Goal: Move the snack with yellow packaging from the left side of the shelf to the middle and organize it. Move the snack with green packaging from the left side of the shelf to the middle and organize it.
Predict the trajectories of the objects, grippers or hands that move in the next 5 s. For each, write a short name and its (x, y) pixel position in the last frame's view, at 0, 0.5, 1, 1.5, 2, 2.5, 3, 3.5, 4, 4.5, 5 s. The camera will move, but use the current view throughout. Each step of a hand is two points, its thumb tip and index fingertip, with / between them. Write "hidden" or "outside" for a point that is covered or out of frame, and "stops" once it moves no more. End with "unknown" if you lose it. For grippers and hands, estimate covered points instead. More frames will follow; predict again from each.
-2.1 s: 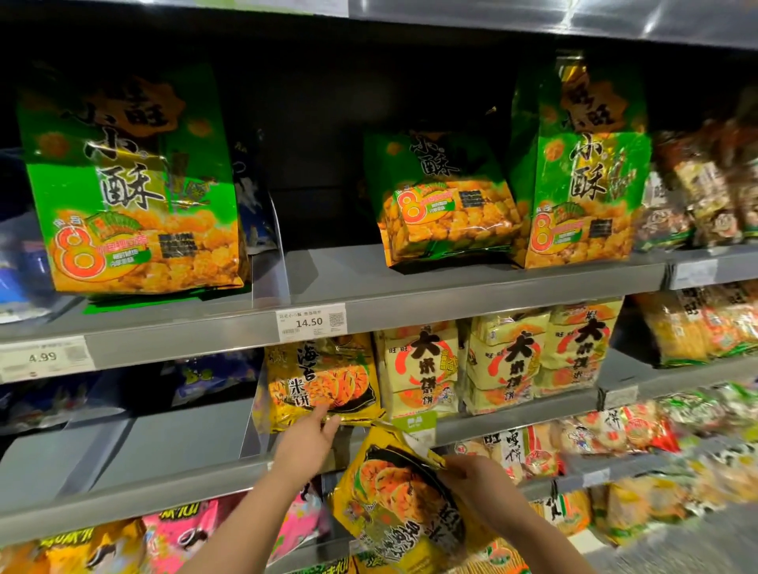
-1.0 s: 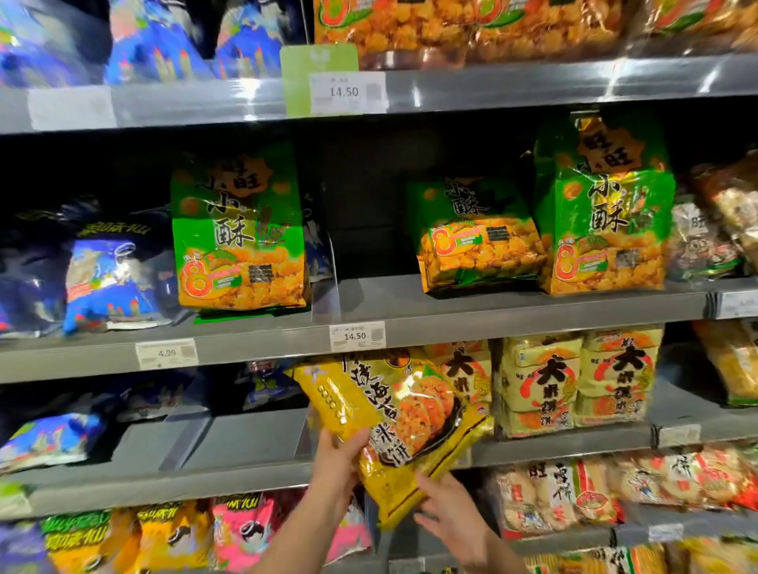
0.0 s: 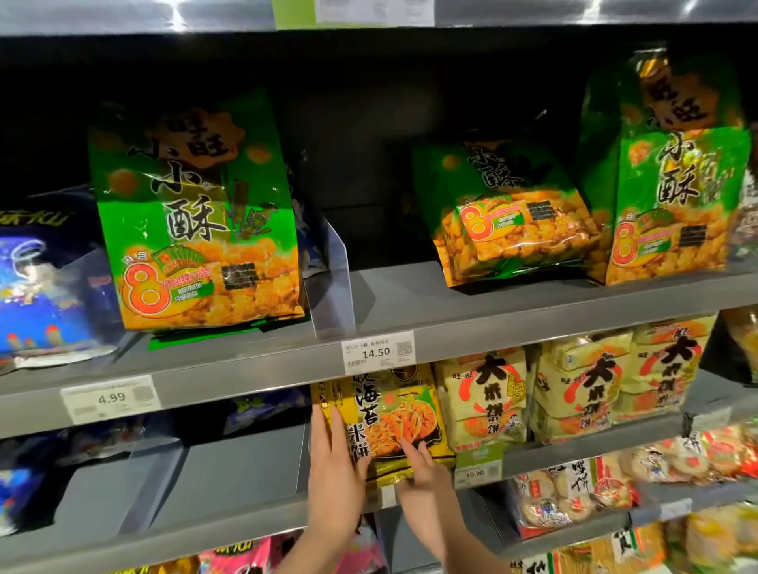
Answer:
yellow seaweed rice cracker bag: (384, 420) (381, 418) (371, 410) stops
green Want Want snack bag: (507, 211) (507, 211) (507, 211) (507, 211) (508, 211) (504, 200) (524, 201) stops
left hand: (370, 451)/(329, 402) (352, 455)/(346, 419) (385, 446)/(390, 438) (499, 327)/(511, 370) (477, 235)/(464, 253) (461, 286)/(454, 286) (478, 303)/(482, 298) (485, 284)/(488, 299) (479, 296)/(480, 308) (491, 296)/(480, 304) (487, 280)/(478, 302)
right hand: (406, 481)/(400, 430) (387, 481)/(382, 426) (420, 444)/(410, 411) (569, 275)/(551, 263) (576, 248)/(578, 219) (585, 252)/(593, 238) (601, 264)/(597, 268) (608, 262)/(603, 266) (615, 272)/(606, 279) (614, 269)/(602, 270) (610, 267)/(602, 273)

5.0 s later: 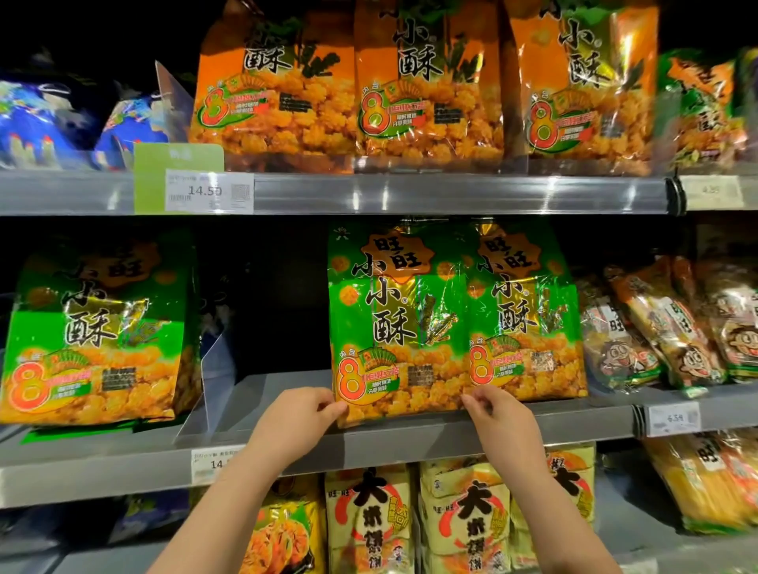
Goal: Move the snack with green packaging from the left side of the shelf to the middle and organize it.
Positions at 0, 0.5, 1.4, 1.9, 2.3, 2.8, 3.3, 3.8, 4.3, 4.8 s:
green Want Want snack bag: (104, 325) (104, 325) (111, 328) (126, 324) (93, 328) (49, 365) (199, 363) (231, 344) (256, 338) (251, 337)
left hand: (346, 397)/(337, 418) (325, 379)/(316, 403) (38, 407)/outside (63, 367)/(58, 349) (14, 382)/outside outside (154, 463)/(102, 424) (191, 427)/(149, 391) (201, 410)/(174, 368) (196, 406)/(177, 367)
right hand: (465, 391)/(465, 397) (463, 368)/(464, 374) (141, 407)/(137, 400) (107, 402)/(155, 358) (93, 409)/(138, 367) (153, 441)/(161, 403) (298, 440)/(303, 396) (330, 388)/(321, 361) (339, 357)/(343, 346) (357, 364)/(355, 373)

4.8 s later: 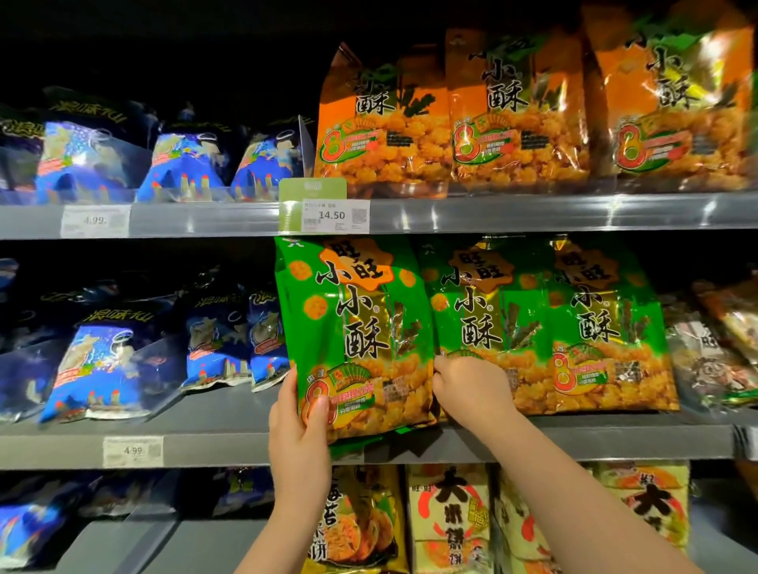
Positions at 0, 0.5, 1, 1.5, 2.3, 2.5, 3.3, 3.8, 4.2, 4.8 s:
green Want Want snack bag: (355, 338) (365, 337) (364, 336) (378, 334) (381, 334) (386, 329) (373, 330) (365, 330) stops
green Want Want snack bag: (488, 325) (492, 327) (498, 328) (511, 330) (512, 327) (517, 325) (509, 326) (500, 327) stops
left hand: (321, 394)/(304, 361) (323, 389)/(309, 356) (321, 390)/(305, 359) (333, 383)/(321, 352) (356, 385)/(333, 349) (355, 377)/(340, 343) (343, 396)/(310, 357) (371, 401)/(332, 356) (396, 409)/(402, 364) (391, 398)/(395, 382)
right hand: (444, 368)/(442, 376) (443, 375)/(446, 378) (445, 377)/(442, 377) (452, 384)/(450, 389) (460, 384)/(456, 395) (463, 381)/(460, 395) (454, 384)/(454, 397) (450, 383)/(450, 399) stops

